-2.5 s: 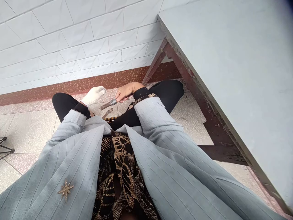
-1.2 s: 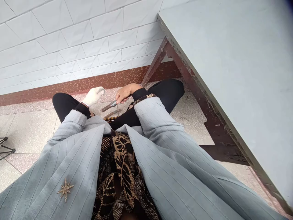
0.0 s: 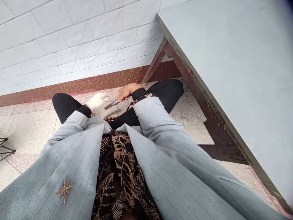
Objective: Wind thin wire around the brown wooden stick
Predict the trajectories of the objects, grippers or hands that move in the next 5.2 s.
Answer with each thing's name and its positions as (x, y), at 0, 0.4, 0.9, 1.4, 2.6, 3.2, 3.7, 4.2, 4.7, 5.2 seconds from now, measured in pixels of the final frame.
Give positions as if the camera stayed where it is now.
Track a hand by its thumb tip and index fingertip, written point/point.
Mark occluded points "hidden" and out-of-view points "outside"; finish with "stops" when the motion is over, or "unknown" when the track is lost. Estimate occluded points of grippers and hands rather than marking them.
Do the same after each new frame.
brown wooden stick: (114, 103) (110, 100) (112, 84) (114, 102) (115, 100) (110, 103) (110, 85) (112, 104) (109, 79) (112, 84)
thin silver wire: (115, 102) (111, 99) (112, 84) (115, 101) (116, 99) (112, 103) (111, 85) (113, 103) (111, 81) (113, 84)
left hand: (108, 98)/(106, 102) (108, 96)/(106, 99) (109, 98)/(107, 103) (106, 97)/(104, 100) (106, 97)/(105, 100) (103, 92)/(103, 95) (109, 98)/(107, 102) (107, 98)/(106, 101) (107, 93)/(106, 98) (106, 98)/(104, 101)
right hand: (116, 106)/(123, 102) (113, 100)/(118, 99) (114, 88)/(118, 89) (116, 104)/(123, 101) (117, 101)/(123, 100) (116, 105)/(121, 103) (112, 88)/(115, 90) (116, 105)/(120, 102) (109, 83)/(113, 86) (114, 87)/(116, 89)

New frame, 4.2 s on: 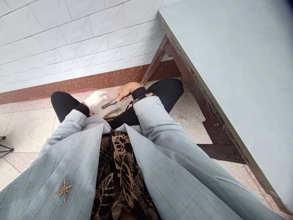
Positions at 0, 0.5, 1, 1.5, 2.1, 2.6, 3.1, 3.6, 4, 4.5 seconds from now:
brown wooden stick: (112, 103) (109, 78) (112, 83) (112, 98) (109, 77) (113, 95) (110, 104) (110, 76) (112, 92) (109, 103)
thin silver wire: (113, 102) (111, 79) (112, 83) (113, 98) (111, 78) (113, 95) (111, 103) (111, 77) (113, 92) (111, 103)
left hand: (107, 97)/(106, 100) (106, 92)/(105, 97) (106, 97)/(104, 100) (105, 96)/(103, 99) (108, 97)/(106, 102) (107, 98)/(105, 102) (105, 94)/(105, 96) (108, 97)/(107, 101) (105, 96)/(105, 99) (103, 91)/(102, 94)
right hand: (115, 105)/(120, 101) (109, 82)/(113, 85) (114, 86)/(116, 88) (115, 100)/(121, 99) (110, 81)/(114, 85) (116, 96)/(121, 97) (113, 106)/(120, 103) (109, 78)/(112, 83) (115, 93)/(119, 95) (113, 105)/(120, 103)

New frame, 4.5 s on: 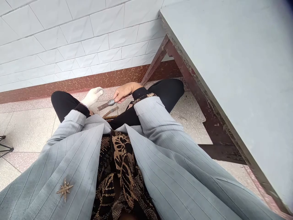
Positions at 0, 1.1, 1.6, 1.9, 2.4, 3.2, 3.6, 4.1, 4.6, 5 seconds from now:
brown wooden stick: (110, 103) (113, 94) (109, 96) (110, 80) (113, 101) (110, 81) (112, 94) (107, 94) (110, 82) (110, 89)
thin silver wire: (111, 103) (113, 94) (111, 95) (111, 80) (114, 100) (110, 81) (112, 94) (109, 94) (110, 82) (110, 89)
left hand: (103, 91)/(103, 94) (105, 96)/(105, 99) (106, 94)/(106, 98) (106, 95)/(104, 100) (104, 96)/(104, 100) (106, 95)/(104, 100) (104, 97)/(104, 100) (106, 93)/(105, 97) unknown
right hand: (114, 105)/(120, 103) (115, 95)/(119, 97) (112, 98)/(116, 98) (110, 84)/(116, 87) (116, 102)/(121, 101) (108, 83)/(114, 87) (114, 96)/(119, 97) (110, 96)/(115, 97) (110, 85)/(115, 88) (114, 91)/(117, 93)

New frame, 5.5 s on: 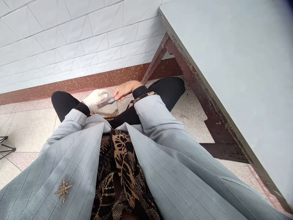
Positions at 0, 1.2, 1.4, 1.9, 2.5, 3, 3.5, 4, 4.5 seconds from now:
brown wooden stick: (109, 101) (112, 70) (112, 70) (117, 93) (111, 80) (112, 72) (111, 75) (111, 76) (113, 98)
thin silver wire: (111, 101) (112, 71) (113, 71) (117, 93) (112, 82) (110, 74) (110, 76) (110, 75) (114, 98)
left hand: (107, 95)/(107, 98) (105, 100)/(107, 99) (104, 100)/(107, 98) (101, 94)/(101, 94) (101, 93)/(103, 91) (97, 87)/(99, 86) (105, 86)/(106, 90) (101, 91)/(103, 91) (107, 94)/(106, 96)
right hand: (113, 102)/(119, 101) (111, 72)/(114, 78) (111, 71)/(114, 76) (119, 95)/(123, 94) (111, 82)/(114, 87) (111, 72)/(110, 75) (112, 74)/(107, 77) (109, 76)/(107, 77) (116, 99)/(116, 100)

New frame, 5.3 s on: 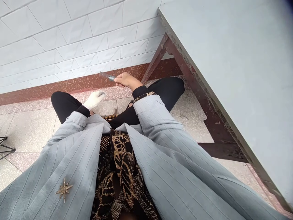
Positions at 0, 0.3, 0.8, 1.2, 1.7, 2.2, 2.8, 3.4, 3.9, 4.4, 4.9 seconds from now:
brown wooden stick: (111, 78) (112, 87) (112, 103) (108, 81) (111, 93) (108, 99) (109, 83) (107, 99) (111, 76) (109, 81) (106, 86)
thin silver wire: (111, 78) (112, 87) (113, 102) (109, 81) (112, 93) (110, 98) (109, 83) (109, 98) (111, 76) (112, 92) (108, 86)
right hand: (110, 81)/(114, 82) (114, 90)/(117, 90) (116, 105)/(120, 102) (109, 85)/(114, 87) (115, 94)/(119, 95) (111, 101)/(117, 100) (111, 86)/(114, 89) (111, 102)/(117, 100) (109, 78)/(114, 82) unknown

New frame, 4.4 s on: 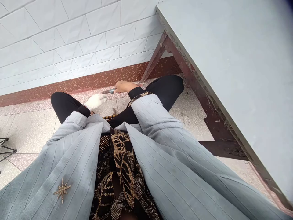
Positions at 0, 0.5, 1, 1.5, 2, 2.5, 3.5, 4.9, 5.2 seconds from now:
brown wooden stick: (108, 80) (106, 85) (109, 79) (110, 100) (111, 71) (111, 83) (108, 77) (107, 80) (108, 86)
thin silver wire: (112, 92) (107, 85) (110, 79) (111, 100) (111, 72) (111, 83) (109, 77) (107, 80) (109, 86)
left hand: (106, 99)/(105, 103) (104, 91)/(105, 94) (106, 98)/(105, 104) (104, 95)/(102, 98) (109, 97)/(106, 103) (106, 98)/(105, 102) (107, 95)/(106, 100) (109, 97)/(106, 102) (107, 99)/(105, 104)

